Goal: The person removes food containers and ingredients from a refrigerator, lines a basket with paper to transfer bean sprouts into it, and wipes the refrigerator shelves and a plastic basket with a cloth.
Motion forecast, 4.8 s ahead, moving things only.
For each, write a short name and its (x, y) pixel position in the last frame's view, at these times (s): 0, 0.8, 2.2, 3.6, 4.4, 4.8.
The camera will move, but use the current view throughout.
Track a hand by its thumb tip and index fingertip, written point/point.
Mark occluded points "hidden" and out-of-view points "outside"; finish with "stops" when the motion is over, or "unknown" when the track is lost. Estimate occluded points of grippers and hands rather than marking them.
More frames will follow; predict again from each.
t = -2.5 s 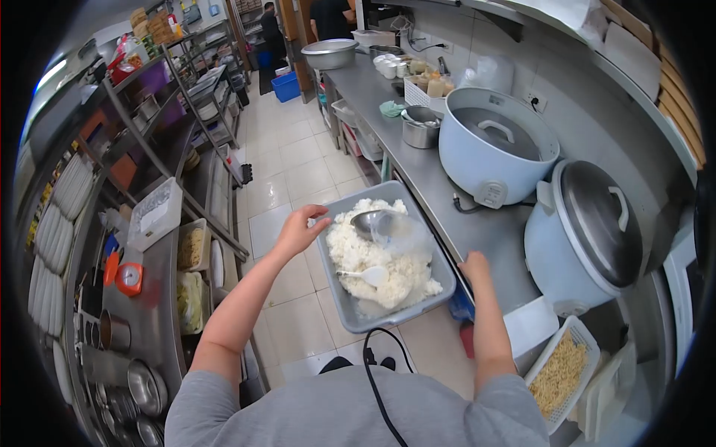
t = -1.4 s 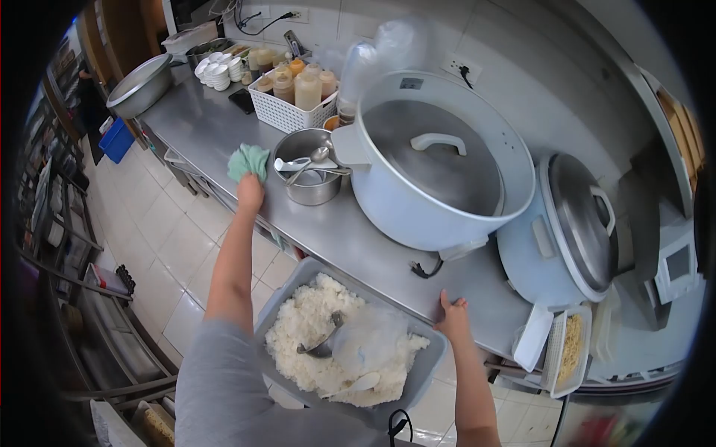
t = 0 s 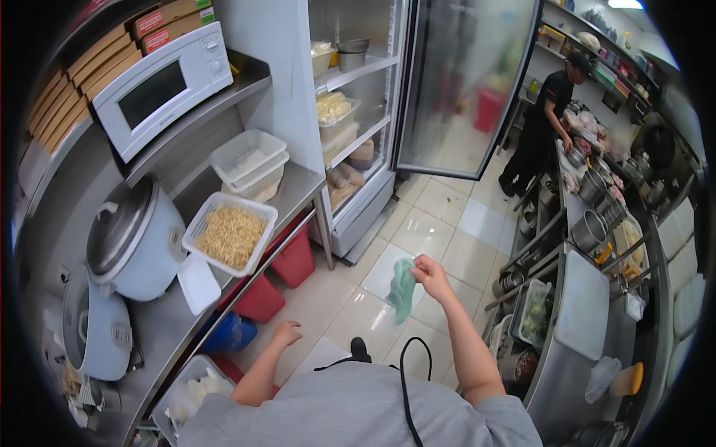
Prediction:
green cloth: (402, 288) (523, 147) (346, 50) (351, 47) (391, 46) (373, 49)
left hand: (298, 336)/(299, 325) (331, 71)/(319, 56) (295, 74)/(281, 68) (302, 66)/(289, 59) stops
right hand: (415, 268)/(416, 263) (547, 168)/(537, 157) (349, 53)/(344, 51) (362, 47)/(360, 46) (386, 42)/(386, 41) (374, 42)/(369, 45)

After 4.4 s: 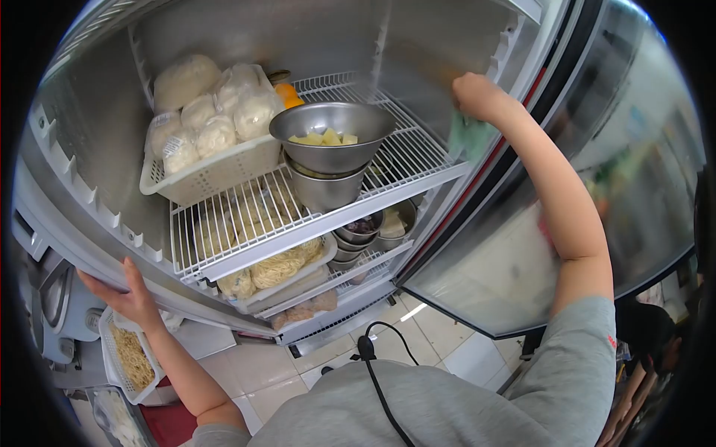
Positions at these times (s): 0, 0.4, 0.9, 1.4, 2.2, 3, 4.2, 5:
green cloth: (469, 134) (424, 122) (368, 32) (329, 80) (485, 253) (363, 122) (427, 223) (331, 272)
left hand: (122, 257)/(80, 263) (121, 259)/(79, 267) (121, 272)/(82, 287) (123, 271)/(82, 285) (270, 318)/(248, 308) (373, 141)/(374, 141) (433, 244)/(437, 229) (315, 343)/(316, 332)
right hand: (459, 124)/(460, 119) (428, 114)/(414, 115) (351, 48)/(353, 45) (329, 58)/(325, 54) (493, 221)/(490, 224) (467, 296)/(462, 291) (462, 271)/(455, 268) (360, 265)/(353, 252)

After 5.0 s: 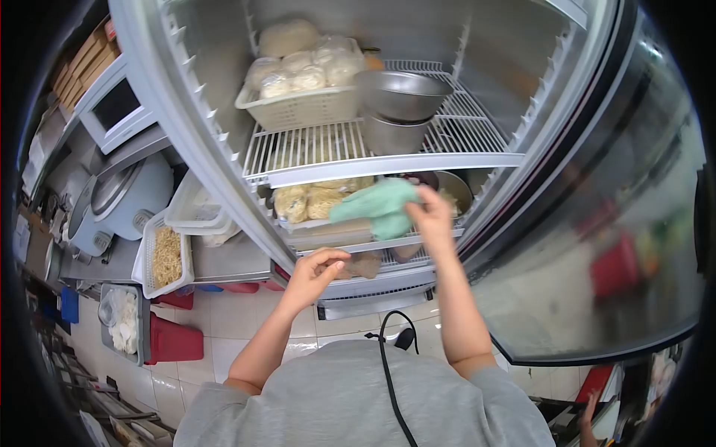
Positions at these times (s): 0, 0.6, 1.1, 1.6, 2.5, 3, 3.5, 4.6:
green cloth: (377, 207) (328, 176) (500, 173) (431, 186) (294, 162) (236, 264) (251, 274) (193, 249)
white perforated plastic basket: (201, 206) (201, 206) (201, 206) (201, 206) (201, 206) (201, 206) (201, 206) (162, 213)
flat plastic packet of white food: (206, 210) (206, 210) (206, 210) (206, 210) (206, 210) (206, 210) (206, 210) (161, 199)
left hand: (341, 264)/(346, 257) (272, 266)/(276, 258) (327, 238)/(330, 230) (367, 238)/(368, 228) (232, 309)/(232, 305) (191, 320)/(193, 317) (162, 236)/(160, 232) (143, 232)/(142, 226)
right hand: (404, 208)/(400, 194) (315, 196)/(313, 176) (488, 184)/(489, 175) (441, 182)/(448, 172) (292, 153)/(289, 147) (236, 249)/(236, 244) (249, 263)/(249, 258) (194, 250)/(198, 236)

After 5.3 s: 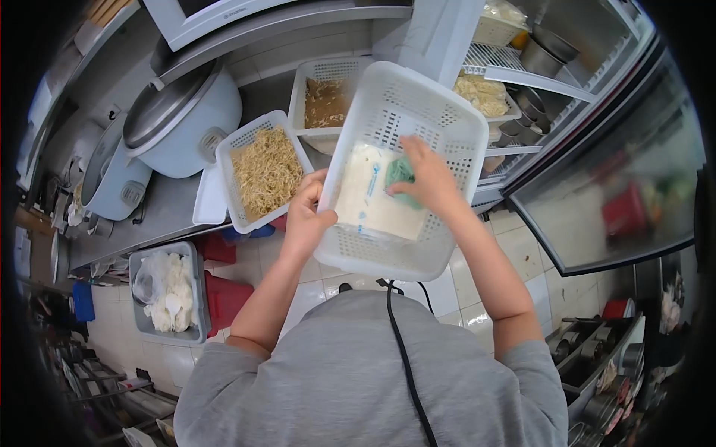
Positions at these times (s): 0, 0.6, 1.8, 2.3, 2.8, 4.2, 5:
green cloth: (401, 179) (309, 198) (314, 104) (445, 154) (514, 188) (556, 215) (592, 219)
white perforated plastic basket: (401, 170) (282, 172) (317, 94) (500, 115) (602, 156) (608, 166) (602, 162)
flat plastic packet of white food: (378, 192) (280, 212) hidden (337, 115) stops
left hand: (332, 213)/(333, 203) (242, 245)/(241, 234) (252, 175)/(247, 168) (379, 150)/(376, 145) (498, 153)/(490, 153) (529, 202)/(523, 201) (520, 178)/(515, 180)
right hand: (396, 182)/(407, 141) (297, 193)/(304, 174) (309, 136)/(299, 114) (428, 161)/(427, 134) (517, 190)/(515, 177) (535, 177)/(543, 171) (594, 224)/(599, 217)

